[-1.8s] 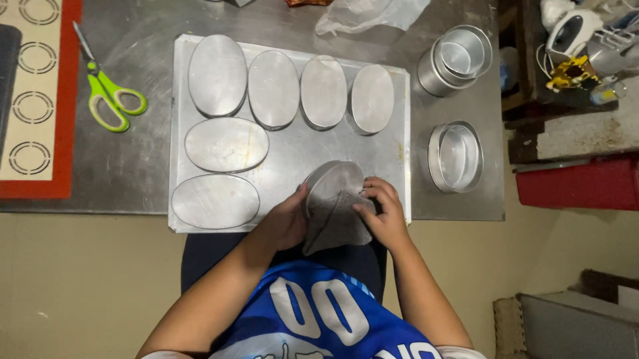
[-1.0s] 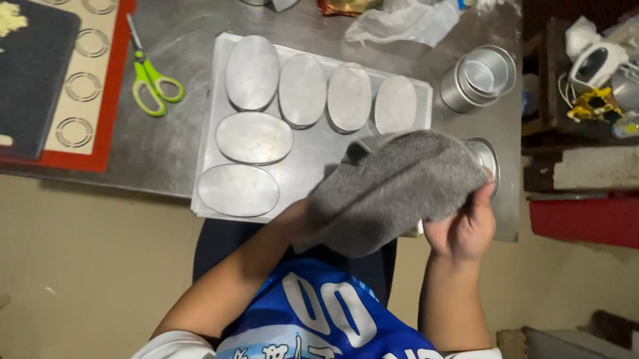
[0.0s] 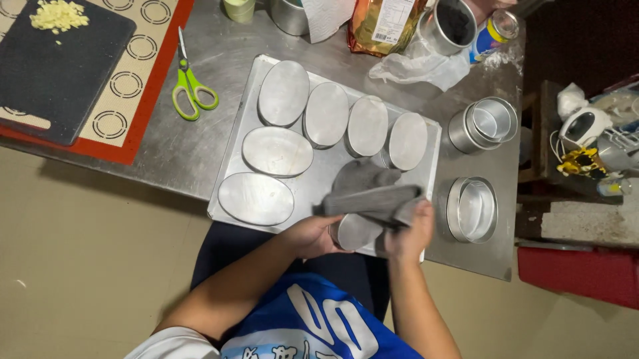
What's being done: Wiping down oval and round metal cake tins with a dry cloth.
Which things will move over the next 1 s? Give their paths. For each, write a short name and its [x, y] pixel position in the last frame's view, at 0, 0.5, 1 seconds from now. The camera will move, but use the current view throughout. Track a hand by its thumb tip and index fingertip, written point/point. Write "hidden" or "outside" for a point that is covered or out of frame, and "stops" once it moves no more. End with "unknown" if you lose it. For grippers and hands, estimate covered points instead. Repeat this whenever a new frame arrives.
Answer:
oval metal cake tin: [355, 230] [333, 227] [344, 224]
left hand: [341, 216]/[362, 221] [334, 203]/[357, 214] [337, 202]/[359, 209]
right hand: [419, 207]/[417, 201] [326, 244]/[342, 206] [346, 206]/[346, 189]

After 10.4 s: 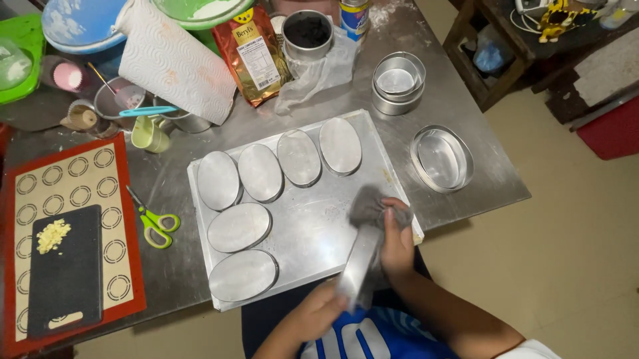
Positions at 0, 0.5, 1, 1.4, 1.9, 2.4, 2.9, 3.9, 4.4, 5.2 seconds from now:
oval metal cake tin: [359, 264] [346, 255] [333, 247] [323, 240] [349, 261] [343, 253] [335, 250] [338, 236] [343, 235] [336, 237]
grey cloth: [379, 234] [328, 242] [334, 248] [355, 244] [374, 258] [373, 254] [359, 247] [372, 233] [373, 234] [364, 230]
left hand: [345, 299]/[357, 296] [315, 266]/[331, 261] [335, 279]/[347, 262] [318, 267]/[334, 259] [332, 256]/[345, 260] [320, 244]/[324, 258] [303, 243]/[319, 243] [309, 239]/[310, 221] [320, 241]/[320, 222] [330, 249]/[304, 223]
right hand: [388, 215]/[381, 209] [317, 309]/[300, 265] [339, 295]/[331, 262] [374, 246]/[359, 223] [362, 224]/[365, 234] [371, 215]/[364, 214] [342, 256]/[349, 227] [358, 227]/[370, 196] [367, 215]/[365, 206] [363, 220]/[364, 204]

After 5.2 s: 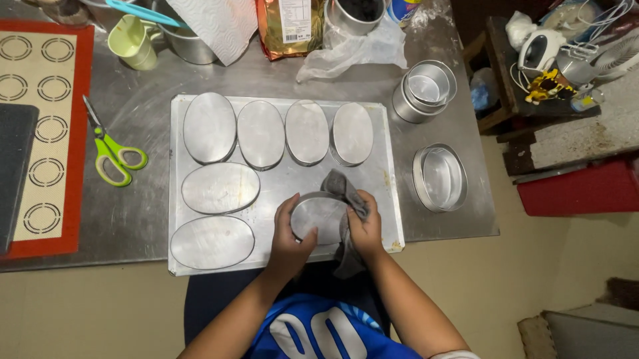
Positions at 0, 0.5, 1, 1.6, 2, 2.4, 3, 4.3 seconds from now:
left hand: [314, 230]/[296, 197] [320, 232]/[303, 202] [320, 232]/[307, 203] [321, 233]/[308, 206] [318, 229]/[304, 201] [305, 219]/[302, 195] [309, 221]/[305, 197] [311, 222]/[302, 196]
right hand: [350, 209]/[355, 194] [336, 217]/[344, 194] [338, 221]/[347, 193] [336, 221]/[353, 190] [337, 215]/[354, 188] [337, 214]/[353, 184] [341, 210]/[341, 192] [337, 208]/[344, 198]

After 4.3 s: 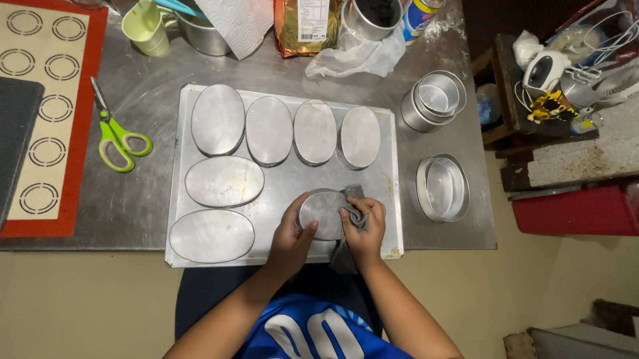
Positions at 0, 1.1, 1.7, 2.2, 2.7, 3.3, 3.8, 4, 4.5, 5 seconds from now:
grey cloth: [349, 224] [340, 229] [348, 231] [347, 233] [349, 234] [345, 237] stops
left hand: [316, 222]/[308, 196] [317, 229]/[305, 200] [316, 229]/[301, 200] [323, 240]/[312, 211] [317, 236]/[304, 209] [315, 228]/[302, 203] [323, 233]/[306, 205] [324, 235]/[305, 206] [326, 238]/[307, 210] [330, 239]/[307, 209]
right hand: [342, 210]/[350, 201] [327, 225]/[332, 202] [351, 220]/[347, 206] [339, 227]/[348, 195] [338, 229]/[346, 194] [335, 258]/[317, 232] [334, 228]/[353, 189] [336, 228]/[345, 195] [336, 231]/[348, 196] [340, 224]/[358, 197]

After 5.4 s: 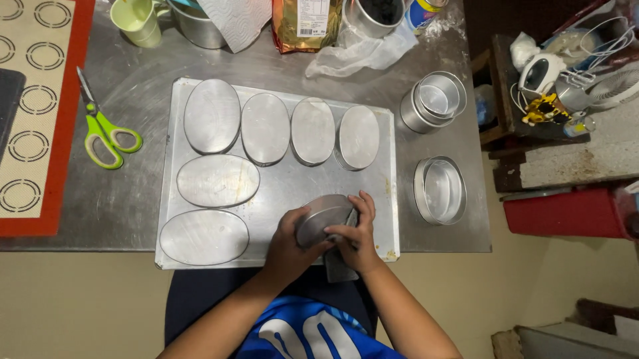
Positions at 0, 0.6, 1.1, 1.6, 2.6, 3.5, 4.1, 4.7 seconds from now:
oval metal cake tin: [324, 220] [330, 219] [319, 209] [320, 206] [332, 215] [330, 213] [332, 222] [340, 226]
grey cloth: [342, 249] [350, 243] [348, 229] [350, 232] [357, 250] [358, 244] [355, 248] [367, 240]
left hand: [329, 246]/[305, 210] [327, 237]/[308, 208] [320, 225]/[299, 194] [316, 219]/[295, 191] [321, 233]/[312, 213] [308, 227]/[302, 205] [323, 249]/[323, 232] [329, 245]/[327, 225]
right hand: [331, 232]/[329, 231] [352, 225]/[356, 202] [347, 212]/[344, 191] [335, 205]/[344, 185] [341, 221]/[356, 190] [355, 207]/[364, 192] [331, 244]/[336, 211] [358, 219]/[358, 187]

